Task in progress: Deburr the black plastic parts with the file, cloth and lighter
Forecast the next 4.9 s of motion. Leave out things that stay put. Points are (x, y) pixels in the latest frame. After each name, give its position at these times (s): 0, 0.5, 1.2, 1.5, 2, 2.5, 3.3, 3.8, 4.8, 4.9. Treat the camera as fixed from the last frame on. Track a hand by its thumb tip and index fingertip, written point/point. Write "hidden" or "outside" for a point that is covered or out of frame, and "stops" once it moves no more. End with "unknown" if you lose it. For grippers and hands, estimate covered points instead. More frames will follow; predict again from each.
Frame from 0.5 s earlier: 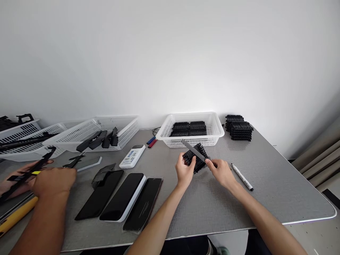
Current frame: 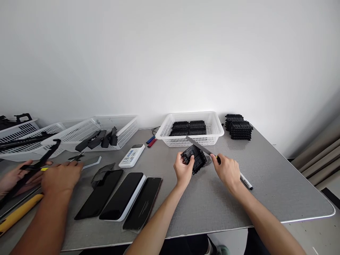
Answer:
black rectangular plastic part: (194, 159) (195, 158) (192, 158) (194, 158) (202, 158) (202, 158) (199, 156) stops
metal file with black and yellow handle: (210, 154) (206, 158) (209, 153) (212, 150) (220, 145) (210, 160) (217, 153) (218, 151) (220, 149) (222, 148)
left hand: (193, 155)/(188, 157) (194, 156)/(188, 157) (190, 154)/(181, 155) (192, 155)/(184, 153) (200, 159)/(197, 154) (199, 159)/(196, 156) (197, 156)/(193, 151) stops
right hand: (212, 155)/(219, 165) (207, 159)/(215, 171) (206, 160)/(211, 160) (208, 159)/(211, 163) (219, 150)/(219, 156) (208, 158)/(219, 167) (216, 152)/(227, 163) (217, 151)/(229, 162) (220, 149)/(232, 161) (222, 148)/(233, 160)

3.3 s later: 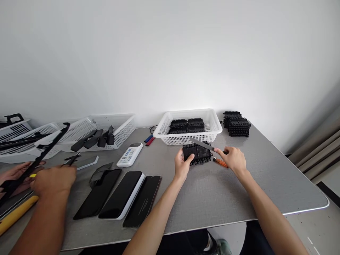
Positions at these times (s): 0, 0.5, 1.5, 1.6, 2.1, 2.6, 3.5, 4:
black rectangular plastic part: (197, 153) (196, 153) (197, 153) (196, 153) (197, 154) (196, 154) (206, 161) (197, 158)
metal file with black and yellow handle: (215, 149) (216, 148) (218, 146) (220, 145) (215, 148) (215, 148) (219, 144) (210, 152)
left hand: (195, 154)/(191, 148) (194, 154)/(190, 148) (195, 154)/(191, 148) (195, 154)/(191, 148) (195, 155)/(190, 150) (196, 155)/(190, 153) (206, 160)/(204, 153) (198, 155)/(193, 151)
right hand: (214, 149)/(225, 159) (215, 147)/(227, 158) (218, 146)/(230, 157) (220, 145)/(231, 156) (215, 148)/(229, 157) (211, 152)/(217, 158) (212, 151)/(215, 155) (210, 154)/(212, 160)

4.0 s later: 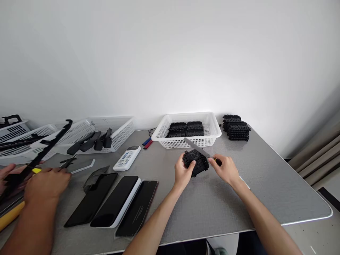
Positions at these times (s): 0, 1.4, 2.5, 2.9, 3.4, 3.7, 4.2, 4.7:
black rectangular plastic part: (195, 162) (193, 160) (193, 160) (192, 160) (192, 159) (196, 163) (201, 154) (197, 154)
metal file with black and yellow handle: (209, 157) (203, 161) (204, 161) (203, 161) (211, 152) (213, 156) (220, 151) (222, 146)
left hand: (197, 159)/(192, 155) (194, 159)/(191, 153) (193, 158)/(189, 154) (193, 157)/(189, 154) (192, 158)/(187, 155) (194, 162)/(186, 164) (185, 152)/(194, 153) (189, 154)/(189, 150)
right hand: (209, 159)/(211, 165) (204, 163)/(209, 171) (205, 163)/(209, 170) (203, 164)/(207, 172) (211, 155)/(213, 165) (209, 154)/(211, 168) (211, 155)/(213, 158) (222, 148)/(218, 152)

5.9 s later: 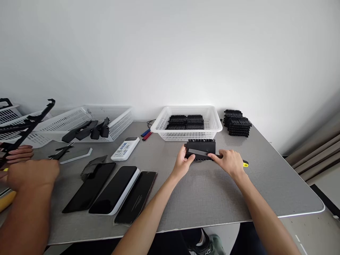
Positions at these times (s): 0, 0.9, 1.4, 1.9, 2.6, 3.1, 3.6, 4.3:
black rectangular plastic part: (200, 149) (200, 149) (195, 147) (191, 148) (196, 145) (205, 145) (196, 154) (192, 156)
metal file with black and yellow handle: (217, 156) (217, 156) (220, 154) (223, 153) (222, 148) (217, 152) (217, 158) (216, 157)
left hand: (196, 153)/(194, 143) (196, 153)/(193, 143) (191, 150)/(188, 141) (187, 147)/(185, 140) (192, 151)/(190, 144) (210, 166)/(211, 152) (199, 157)/(189, 153) (194, 156)/(183, 153)
right hand: (209, 154)/(223, 162) (209, 154)/(222, 162) (213, 152)/(226, 160) (215, 151)/(229, 160) (213, 149)/(217, 156) (209, 158)/(213, 163) (211, 162)/(213, 168) (210, 161)/(206, 155)

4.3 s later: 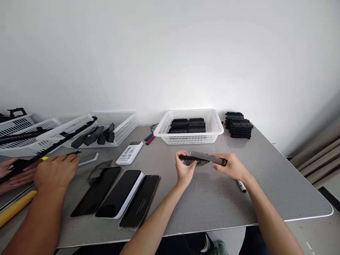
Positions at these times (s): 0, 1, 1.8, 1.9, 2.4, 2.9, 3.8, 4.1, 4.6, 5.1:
black rectangular plastic part: (194, 159) (195, 159) (196, 160) (196, 160) (200, 162) (203, 163) (209, 152) (204, 155) (200, 156) (202, 158)
metal file with black and yellow handle: (218, 160) (221, 160) (220, 160) (219, 160) (217, 156) (214, 157) (232, 153) (223, 151) (228, 150) (225, 159)
left hand: (196, 159)/(185, 156) (195, 160)/(182, 158) (196, 160)/(183, 158) (195, 160)/(183, 158) (198, 163)/(188, 161) (202, 164)/(194, 164) (207, 165)/(196, 143) (204, 158)/(196, 147) (199, 157)/(193, 154) (199, 160)/(195, 158)
right hand: (213, 164)/(208, 157) (215, 159)/(230, 167) (214, 159)/(228, 167) (214, 159)/(229, 167) (207, 162)/(222, 164) (204, 163)/(220, 165) (221, 151)/(223, 154) (215, 154)/(217, 156) (226, 149)/(236, 159) (218, 159)/(233, 165)

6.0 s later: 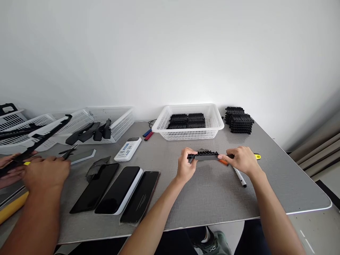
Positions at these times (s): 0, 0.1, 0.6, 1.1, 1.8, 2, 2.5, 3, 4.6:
black rectangular plastic part: (203, 154) (203, 154) (200, 153) (197, 151) (207, 155) (204, 154) (203, 146) (190, 142) (187, 145)
metal file with black and yellow handle: (226, 157) (228, 156) (233, 154) (235, 153) (223, 150) (222, 151) (223, 150) (229, 149) (234, 155)
left hand: (196, 157)/(195, 155) (196, 157)/(195, 155) (197, 154)/(192, 152) (196, 153)/(191, 151) (198, 158)/(200, 159) (201, 159)/(198, 158) (196, 154)/(187, 140) (184, 146)/(187, 150) (178, 146)/(182, 144)
right hand: (219, 155)/(235, 162) (220, 154)/(236, 162) (225, 151)/(241, 159) (226, 150)/(242, 157) (214, 159)/(216, 156) (212, 159)/(217, 159) (214, 155)/(214, 156) (218, 149)/(219, 152) (235, 158)/(235, 159)

